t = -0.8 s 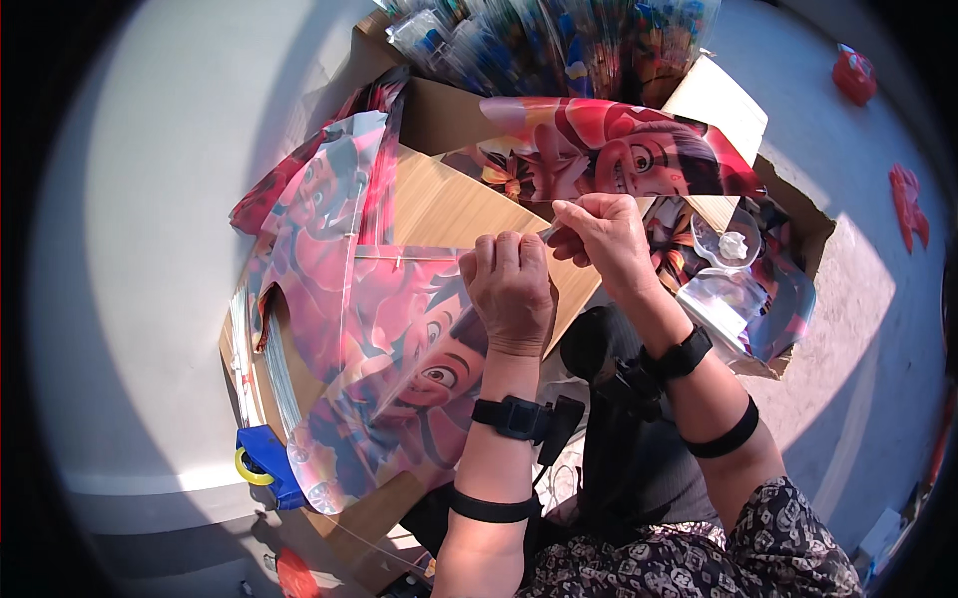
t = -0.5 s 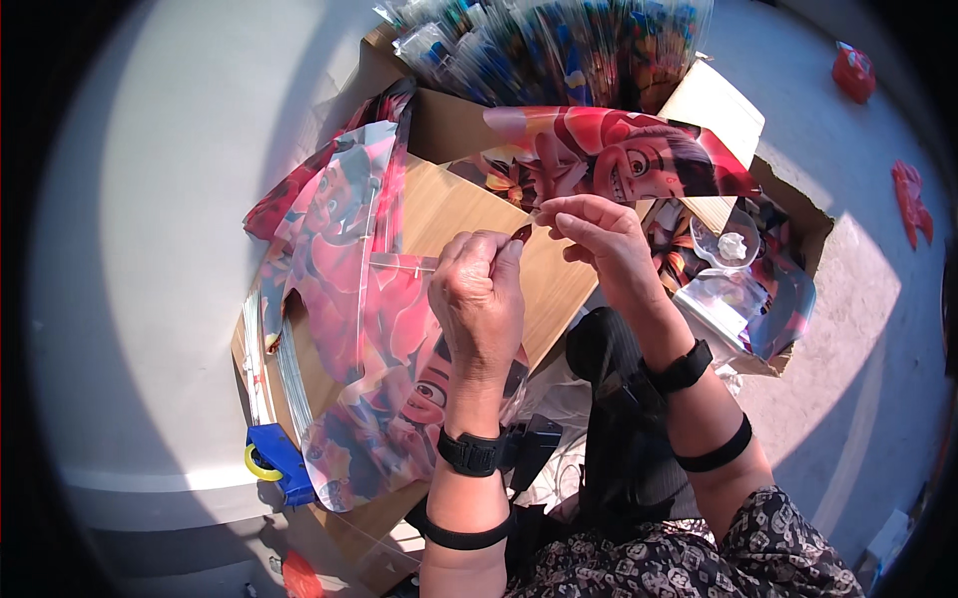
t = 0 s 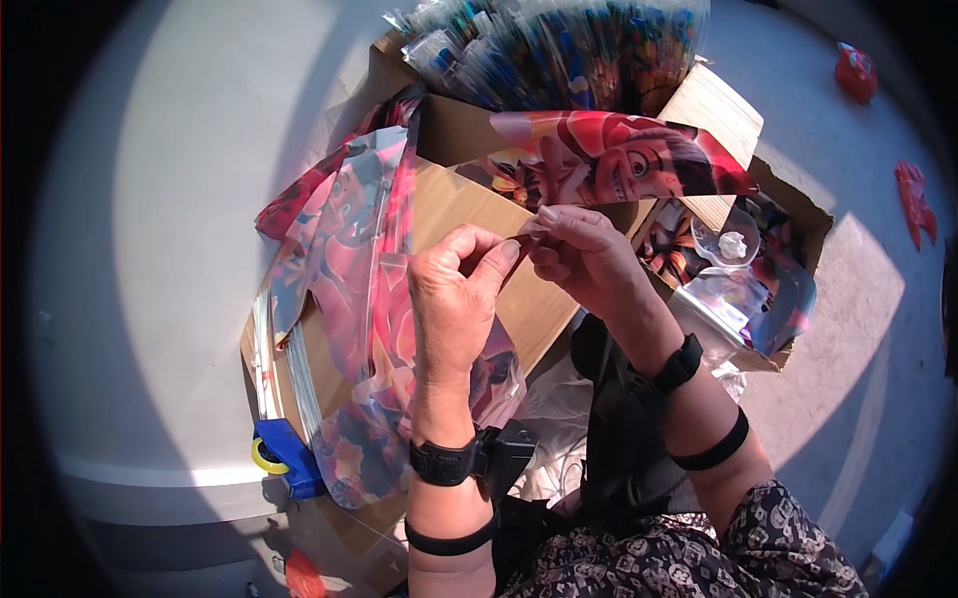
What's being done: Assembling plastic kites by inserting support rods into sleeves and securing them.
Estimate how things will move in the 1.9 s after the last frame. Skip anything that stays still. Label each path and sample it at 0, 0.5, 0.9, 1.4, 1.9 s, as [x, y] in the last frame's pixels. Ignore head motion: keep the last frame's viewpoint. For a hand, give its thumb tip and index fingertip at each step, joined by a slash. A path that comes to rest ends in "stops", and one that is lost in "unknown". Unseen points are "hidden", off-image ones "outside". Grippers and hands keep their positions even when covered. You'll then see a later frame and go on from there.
cartoon-printed plastic kite: [389, 341] [392, 345] [395, 343] [399, 343] [410, 331]
left hand: [514, 241]/[510, 252] [519, 250]/[519, 257] [525, 254]/[523, 256] [520, 252]/[523, 255] [528, 320]/[501, 297]
right hand: [545, 213]/[536, 221] [535, 227]/[531, 236] [531, 227]/[531, 240] [526, 250]/[535, 257] [601, 187]/[602, 184]

